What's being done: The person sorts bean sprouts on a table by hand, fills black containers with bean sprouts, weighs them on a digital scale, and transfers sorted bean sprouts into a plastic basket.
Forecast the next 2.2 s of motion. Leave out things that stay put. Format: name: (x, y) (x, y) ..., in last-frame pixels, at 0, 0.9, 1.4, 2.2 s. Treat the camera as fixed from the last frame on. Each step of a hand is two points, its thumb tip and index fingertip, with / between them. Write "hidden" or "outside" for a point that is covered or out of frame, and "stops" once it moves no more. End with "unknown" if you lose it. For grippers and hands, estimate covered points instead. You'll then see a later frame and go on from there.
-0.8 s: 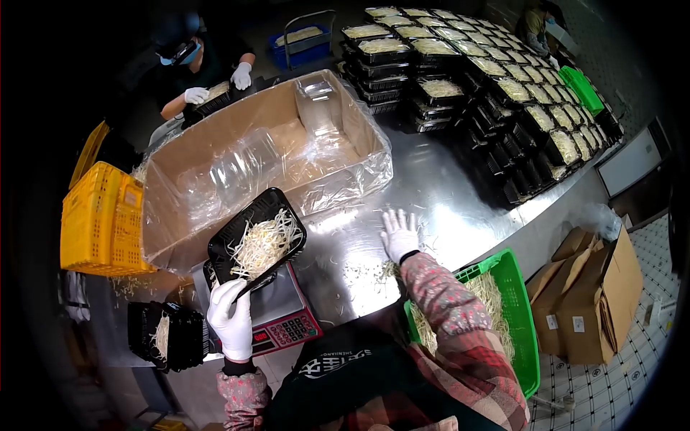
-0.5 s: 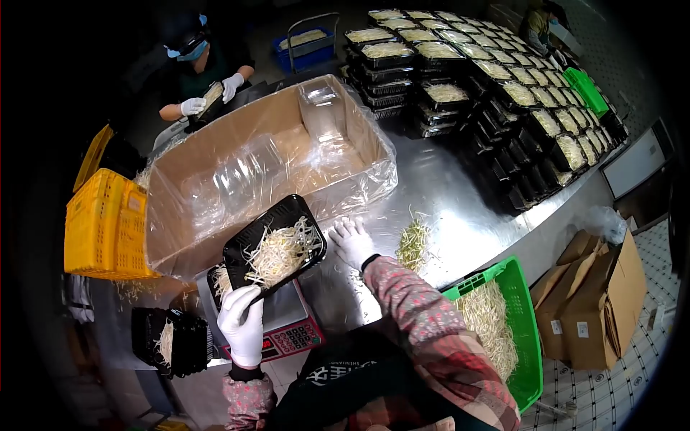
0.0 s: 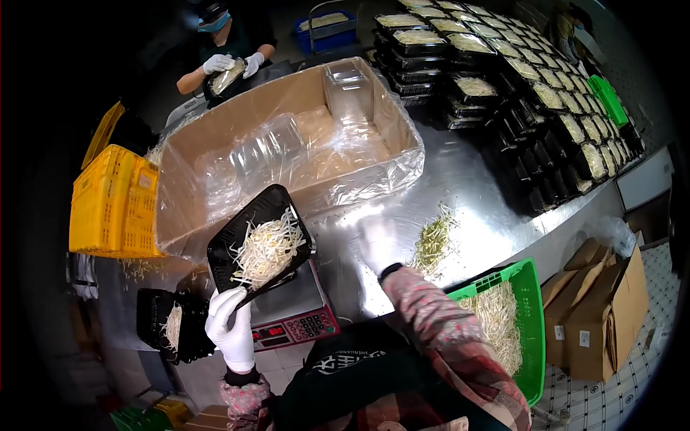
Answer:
black tray of bean sprouts: (261, 244) (385, 227) (391, 222) (391, 222)
pile of greenish sprout scraps: (433, 241) (442, 240) (435, 243) (470, 248)
left hand: (245, 301)/(242, 294) (367, 250)/(367, 246) (414, 303)/(416, 267) (468, 244)/(477, 232)
right hand: (361, 238)/(363, 221) (418, 267)/(408, 256) (442, 228)/(456, 199) (479, 247)/(479, 242)

